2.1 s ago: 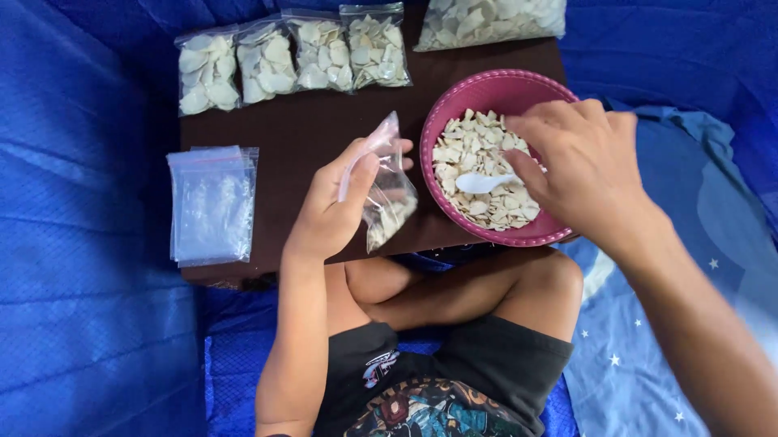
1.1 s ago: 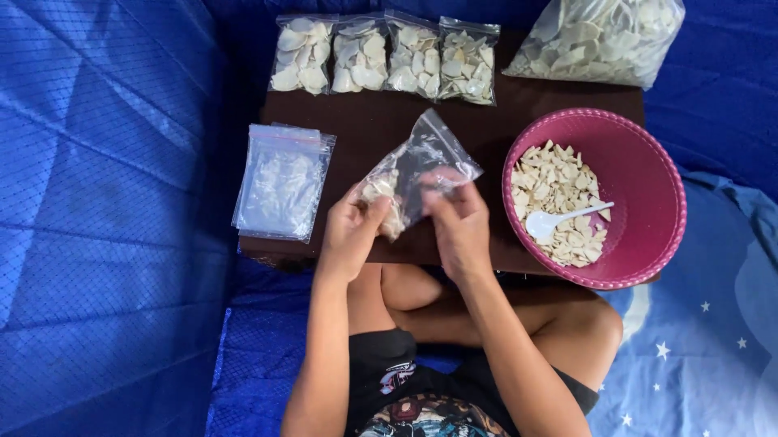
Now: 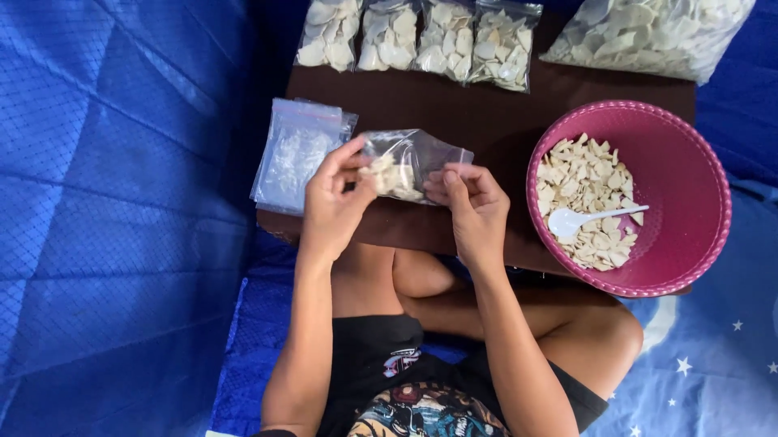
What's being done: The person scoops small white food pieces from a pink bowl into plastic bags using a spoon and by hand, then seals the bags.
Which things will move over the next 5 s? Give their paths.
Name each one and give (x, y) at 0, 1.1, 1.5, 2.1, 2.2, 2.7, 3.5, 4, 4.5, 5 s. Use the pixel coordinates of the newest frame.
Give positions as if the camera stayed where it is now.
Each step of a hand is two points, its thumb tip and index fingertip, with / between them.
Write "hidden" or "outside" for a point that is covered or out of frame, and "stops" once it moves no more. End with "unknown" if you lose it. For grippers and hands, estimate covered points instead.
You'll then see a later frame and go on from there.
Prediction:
small clear zip bag partly filled with white pieces: (411, 166) (424, 136) (427, 140) (430, 149) (427, 159) (471, 195) (487, 199) (499, 199) stops
white plastic spoon: (586, 217) (586, 217) (586, 217) (586, 217) (586, 217) (586, 217) (610, 202) (619, 221) (627, 207) (562, 193)
left hand: (376, 182)/(363, 139) (407, 189)/(352, 143) (410, 184)/(397, 158) (403, 180)/(397, 149) (418, 191)/(375, 129) (480, 230)/(464, 137) (509, 224)/(492, 144) (517, 223)/(501, 146) (519, 236)/(505, 150) (511, 237)/(505, 155)
right hand: (448, 173)/(445, 166) (429, 149)/(457, 112) (444, 141)/(438, 119) (461, 144)/(441, 137) (457, 164)/(437, 155) (527, 256)/(519, 233) (646, 224)/(633, 224) (647, 225)/(634, 228) (665, 223)/(643, 208) (616, 209)/(597, 198)

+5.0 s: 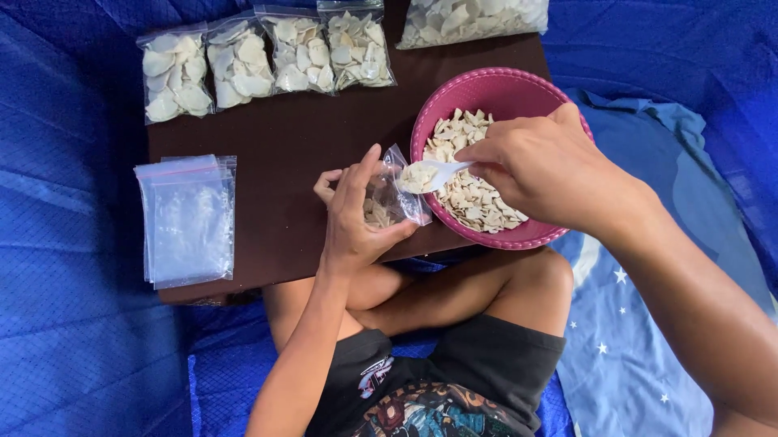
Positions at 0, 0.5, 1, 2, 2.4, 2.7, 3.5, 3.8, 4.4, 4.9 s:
small clear zip bag partly filled with white pieces: (389, 197) (386, 189) (326, 174) (305, 189) (311, 163) (325, 169) (318, 189) (318, 204) (326, 199) (330, 208)
white plastic spoon: (442, 171) (414, 157) (506, 163) stops
left hand: (418, 223)/(378, 152) (416, 211)/(364, 144) (346, 169)/(263, 117) (324, 204)/(316, 186) (323, 209)/(309, 182) (307, 212)/(267, 179) (273, 206)/(267, 183) (271, 202)/(250, 177) (268, 203)/(232, 165) (379, 256)/(355, 157)
right hand: (489, 172)/(472, 166) (445, 158)/(429, 135) (467, 202)/(460, 168) (354, 198)/(342, 182) (343, 199)/(339, 169) (332, 215)/(337, 190) (336, 204)/(338, 193) (344, 195)/(344, 186) (357, 203)/(367, 167) (376, 221)/(386, 170)

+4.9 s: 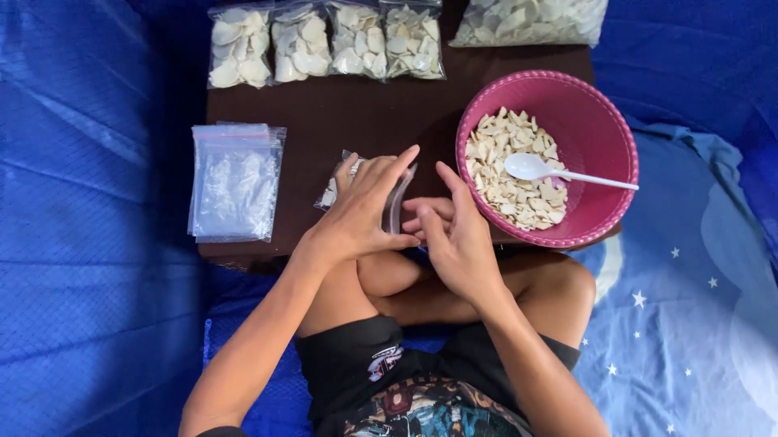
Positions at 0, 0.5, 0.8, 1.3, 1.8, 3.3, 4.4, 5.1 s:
small clear zip bag partly filled with white pieces: (379, 194) (386, 193) (391, 196) (372, 187) (370, 191) (372, 192) (389, 202) (395, 184)
white plastic spoon: (558, 172) (558, 172) (558, 172) (558, 172) (558, 172) (558, 172) (558, 172) (546, 127)
left hand: (419, 248)/(412, 148) (425, 256)/(421, 150) (427, 256)/(422, 150) (411, 219)/(406, 202) (396, 213)/(399, 214) (397, 217)/(398, 216) (423, 229)/(421, 161) (432, 183)/(407, 133)
right hand: (425, 212)/(441, 165) (417, 207)/(434, 168) (418, 211)/(435, 173) (417, 205)/(425, 178) (407, 211)/(416, 185) (412, 210)/(417, 199) (490, 230)/(484, 208) (574, 131)/(565, 146)

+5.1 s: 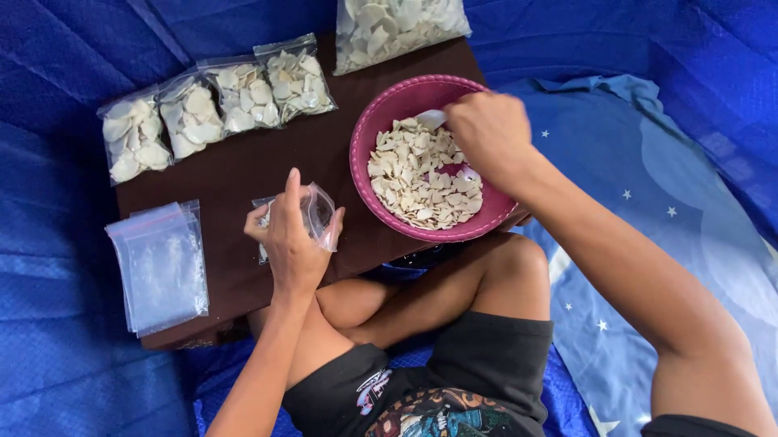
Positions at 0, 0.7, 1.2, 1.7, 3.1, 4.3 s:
white plastic spoon: (440, 118) (488, 150) (458, 144) (450, 150) (449, 159) (346, 188)
left hand: (345, 205)/(297, 170) (348, 210)/(299, 172) (354, 209)/(301, 171) (354, 211)/(297, 169) (358, 217)/(301, 169) (359, 216)/(298, 170)
right hand: (463, 114)/(462, 129) (507, 141)/(504, 138) (476, 132)/(479, 145) (470, 150)/(463, 150) (478, 154)/(470, 154) (371, 188)/(383, 185)

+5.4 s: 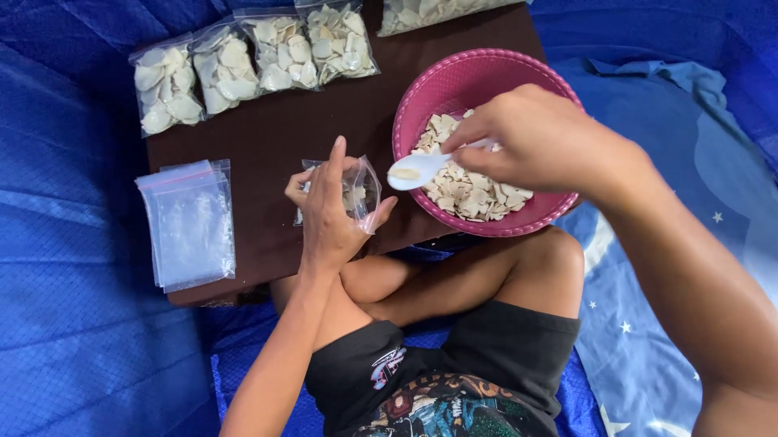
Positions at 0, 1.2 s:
white plastic spoon: (438, 163) (497, 188)
right hand: (473, 158)/(459, 147) (533, 180)/(522, 174)

